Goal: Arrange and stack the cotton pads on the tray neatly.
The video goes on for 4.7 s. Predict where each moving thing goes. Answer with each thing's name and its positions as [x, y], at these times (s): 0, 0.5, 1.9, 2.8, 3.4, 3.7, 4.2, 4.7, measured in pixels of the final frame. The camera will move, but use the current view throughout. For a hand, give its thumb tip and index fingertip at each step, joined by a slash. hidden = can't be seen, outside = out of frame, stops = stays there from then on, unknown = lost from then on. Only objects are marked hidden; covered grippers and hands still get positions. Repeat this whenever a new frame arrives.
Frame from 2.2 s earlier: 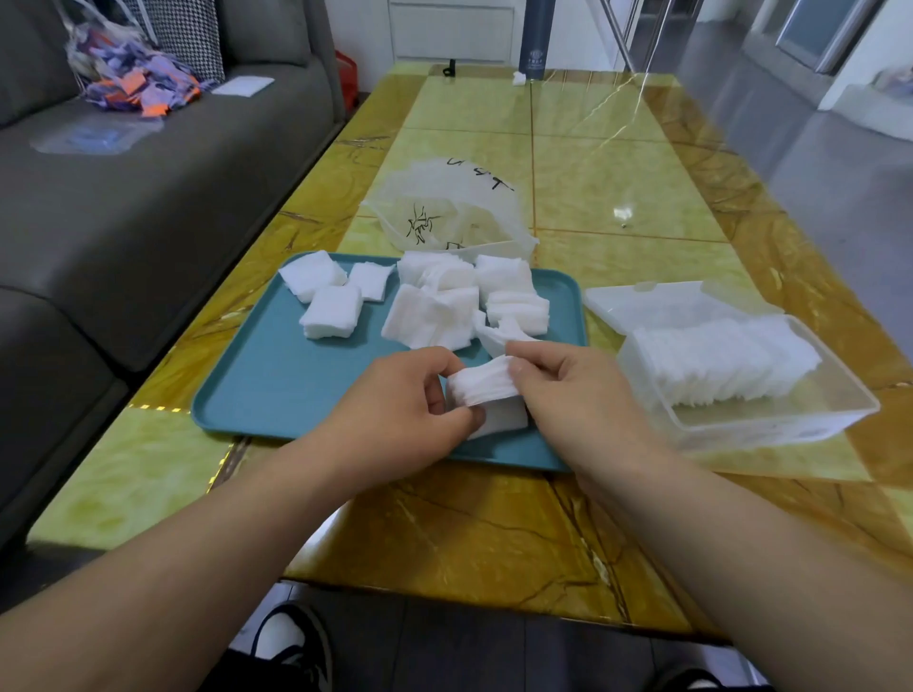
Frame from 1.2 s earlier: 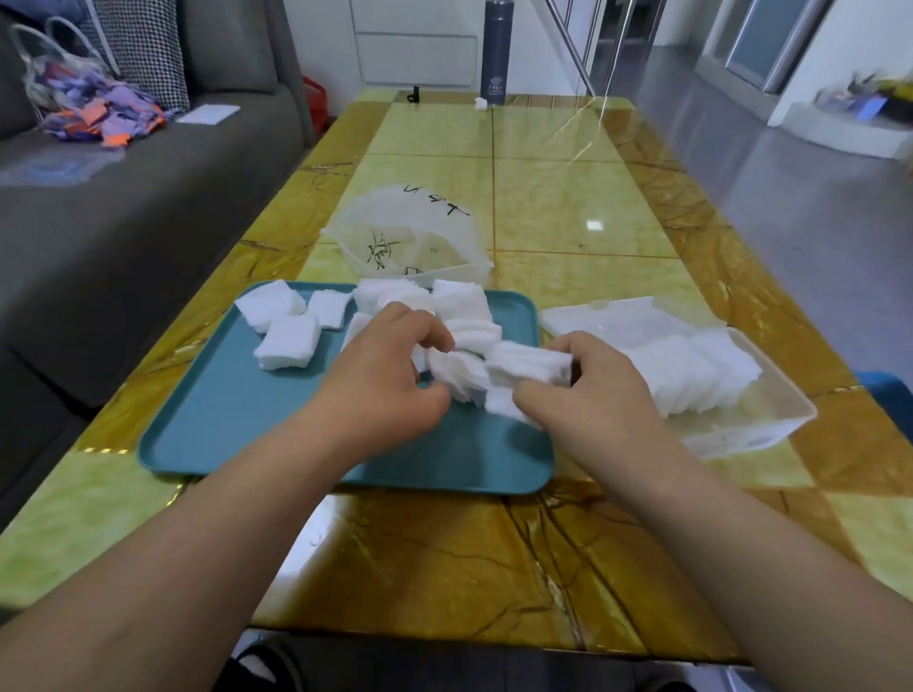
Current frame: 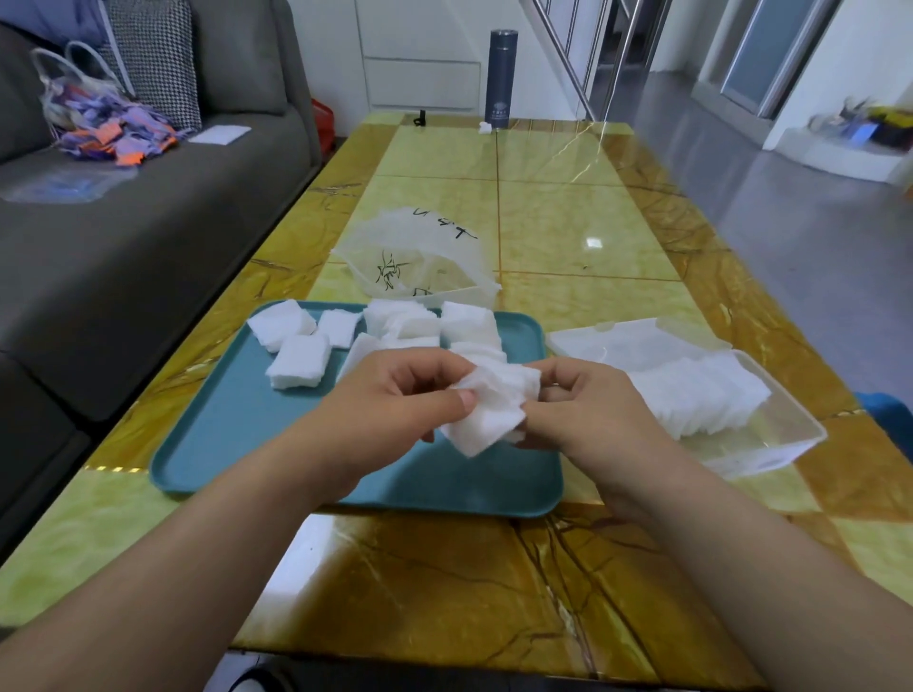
stack of white cotton pads: [516, 388] [503, 399] [537, 393] [492, 386] [643, 388] [739, 393] [669, 427] [643, 460]
small stack of white cotton pads: hidden hidden [471, 446] [479, 410] hidden hidden hidden hidden
clear plastic box with hinged lid: [702, 404] [702, 404] [702, 404] [702, 404] [702, 404] [702, 404] [702, 404] [698, 428]
left hand: [471, 400]/[485, 392] [477, 413]/[472, 390] [481, 455]/[479, 399] [491, 411]/[461, 362] [626, 406]/[620, 364] [661, 423]/[639, 368] [662, 438]/[632, 373] [607, 432]/[615, 396]
right hand: [501, 425]/[502, 390] [506, 402]/[488, 397] [540, 391]/[542, 375] [496, 442]/[493, 386] [655, 427]/[644, 395] [738, 405]/[768, 417] [661, 438]/[688, 416] [630, 431]/[682, 454]

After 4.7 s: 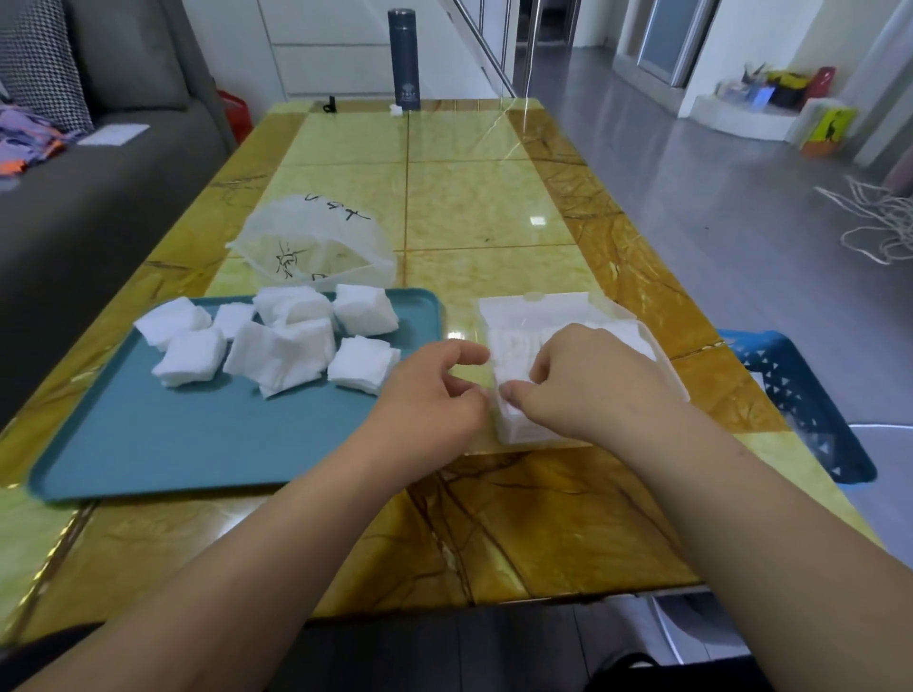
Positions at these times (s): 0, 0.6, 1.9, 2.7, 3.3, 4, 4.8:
stack of white cotton pads: [519, 407] [531, 392] [531, 392] [531, 392] hidden hidden hidden
stack of white cotton pads: [364, 364] [365, 400] [349, 388] [351, 398] [364, 373] [361, 368] [329, 393]
thin bunch of white cotton pads: [258, 355] [258, 355] [258, 355] [257, 361] [256, 366] [321, 378] [334, 396]
clear plastic box with hinged lid: [559, 371] [580, 370] stops
left hand: [481, 385]/[489, 352] [353, 400]/[362, 377] [348, 394]/[345, 386] [301, 357]/[294, 359] [240, 345]/[230, 348] [307, 359]/[316, 354] [314, 372]/[297, 367]
right hand: [503, 381]/[547, 396] [369, 403]/[382, 366] [368, 396]/[359, 350] [356, 387]/[354, 363] [369, 362]/[369, 348] [364, 364]/[357, 344] [331, 402]/[333, 366]

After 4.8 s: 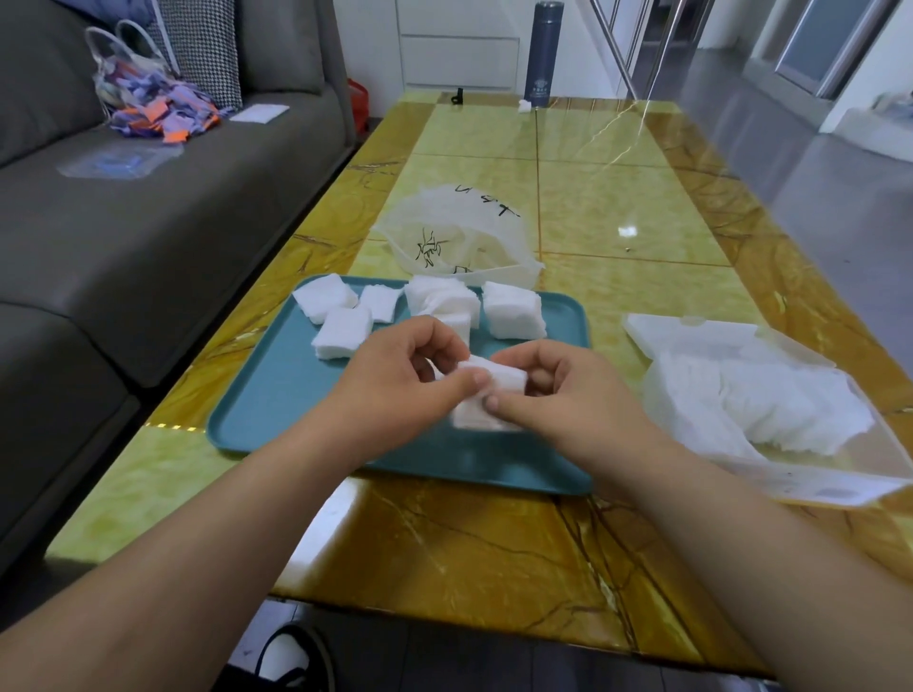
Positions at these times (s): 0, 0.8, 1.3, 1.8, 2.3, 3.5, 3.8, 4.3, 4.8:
stack of white cotton pads: [491, 394] [506, 380] [485, 385] [482, 387] [487, 385] [476, 398] [471, 396] [459, 378] [476, 388]
small stack of white cotton pads: hidden [415, 374] [469, 424] [464, 413] [467, 429] [484, 417] hidden hidden hidden
thick stack of white cotton pads: [342, 332] [342, 332] [342, 332] [342, 332] [342, 332] [342, 332] [342, 332] [355, 331] [415, 395]
left hand: [479, 370]/[462, 362] [427, 377]/[412, 363] [471, 438]/[472, 408] [460, 419]/[441, 389] [447, 442]/[430, 416] [487, 432]/[469, 389] [479, 426]/[461, 399] [371, 355]/[357, 308] [415, 387]/[409, 365]
right hand: [490, 404]/[494, 366] [515, 386]/[504, 361] [493, 405]/[469, 380] [496, 421]/[472, 375] [511, 407]/[488, 363] [515, 403]/[513, 356] [501, 419]/[505, 352] [473, 394]/[466, 350] [473, 417]/[474, 342]

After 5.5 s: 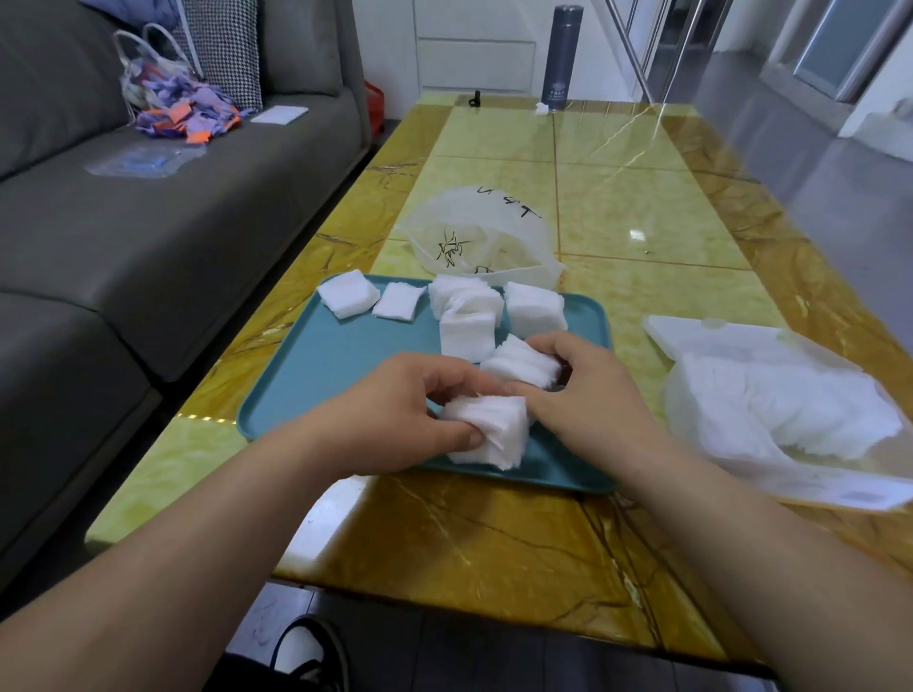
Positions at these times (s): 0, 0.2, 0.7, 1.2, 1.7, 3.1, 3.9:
stack of white cotton pads: [521, 365] [511, 374] [501, 396] [518, 387] [677, 367] [783, 451] hidden
thick stack of white cotton pads: [488, 429] [486, 423] [495, 414] [522, 403] hidden hidden hidden
left hand: [476, 434]/[501, 400] [482, 429]/[488, 399] [502, 421]/[482, 351] [527, 423]/[518, 381] [667, 387]/[674, 362] [768, 440]/[782, 450] [383, 323]/[383, 296]
right hand: [507, 387]/[516, 352] [507, 397]/[497, 371] [501, 432]/[493, 367] [537, 431]/[528, 330] [677, 397]/[665, 358] [782, 415]/[793, 424] [457, 326]/[458, 263]

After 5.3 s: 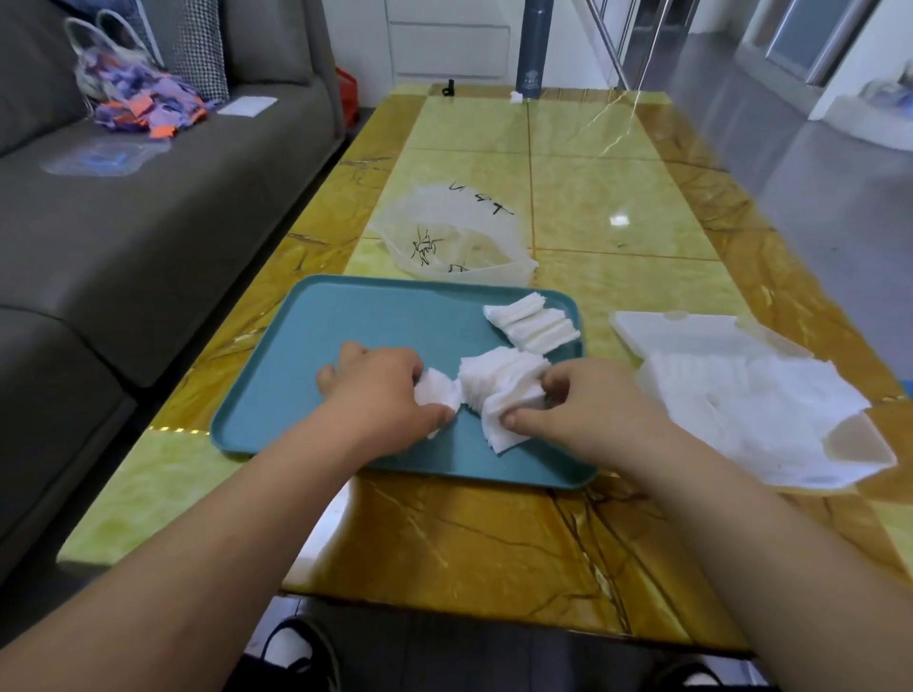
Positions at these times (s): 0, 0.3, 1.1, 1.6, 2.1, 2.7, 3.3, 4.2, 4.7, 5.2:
square stack of white cotton pads: [432, 405] hidden hidden [387, 375] [396, 394] [456, 385] [463, 410] hidden hidden hidden
thin square stack of white cotton pads: [437, 388] [425, 372] [500, 401] [487, 386] [466, 371] [479, 333] [470, 389] [487, 416] [668, 389] [850, 408]
loose pile of white cotton pads: [502, 388] [500, 378] [493, 357] stops
left hand: [454, 403]/[419, 384] [433, 383]/[420, 376] [496, 399]/[482, 387] [385, 351]/[386, 343] [404, 403]/[384, 382] [435, 404]/[449, 367] [465, 421]/[458, 365] [485, 429]/[472, 415] [668, 413]/[671, 391] [798, 402]/[814, 396]
right hand: [503, 417]/[552, 419] [506, 408]/[543, 390] [527, 392]/[489, 386] [497, 380]/[487, 386] [476, 364]/[471, 371] [485, 362]/[483, 339] [471, 425]/[473, 385] [544, 403]/[548, 429] [684, 403]/[694, 354] [869, 408]/[897, 426]

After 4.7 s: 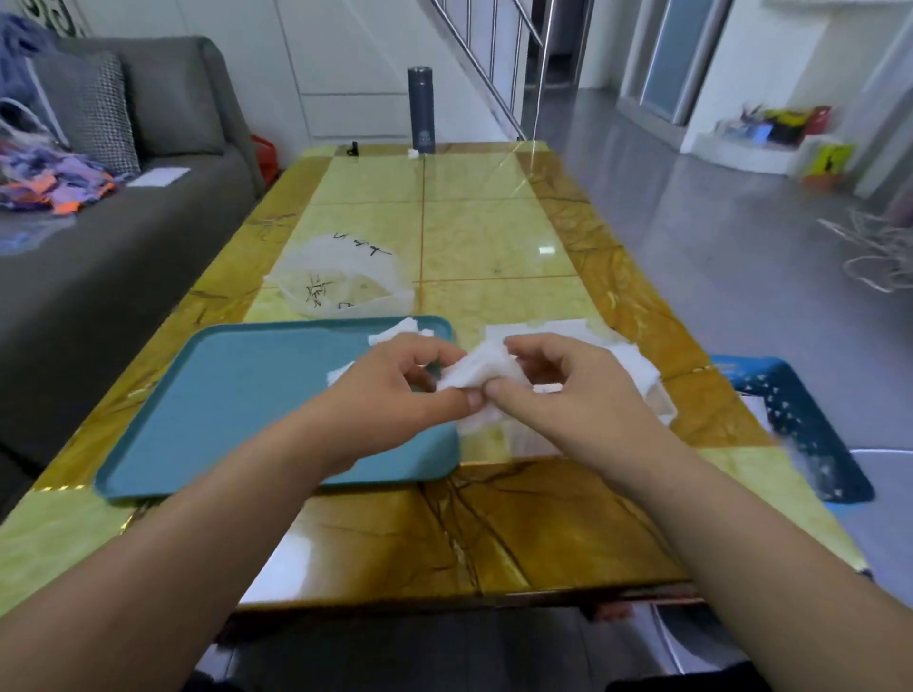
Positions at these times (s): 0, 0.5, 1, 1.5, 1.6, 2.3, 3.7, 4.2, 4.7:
thin square stack of white cotton pads: [482, 377] [635, 375] [673, 363] [651, 364] [644, 363] [600, 387] hidden hidden hidden
loose pile of white cotton pads: [344, 374] [344, 374] [344, 374] [344, 374] [344, 374] [344, 374] [323, 386] [286, 374] [286, 374]
thick stack of white cotton pads: [399, 332] [399, 332] [399, 332] [399, 332] [399, 332] [399, 332] [397, 371] [391, 363] [408, 359]
clear plastic box with hinged lid: [585, 385] [585, 385] [592, 390] [581, 385] [581, 385] [574, 369] stops
left hand: [479, 395]/[480, 377] [594, 376]/[606, 369] [612, 411]/[639, 391] [612, 432]/[602, 402] [614, 423]/[594, 406] [585, 396]/[593, 396] [292, 401]/[311, 347] [380, 399]/[372, 371] [384, 387]/[373, 351]
right hand: [487, 385]/[497, 346] [634, 372]/[665, 383] [666, 358]/[693, 354] [639, 369]/[665, 363] [633, 367]/[657, 362] [600, 377]/[614, 399] [371, 346]/[389, 360] [389, 334]/[384, 347] [420, 336]/[421, 339]

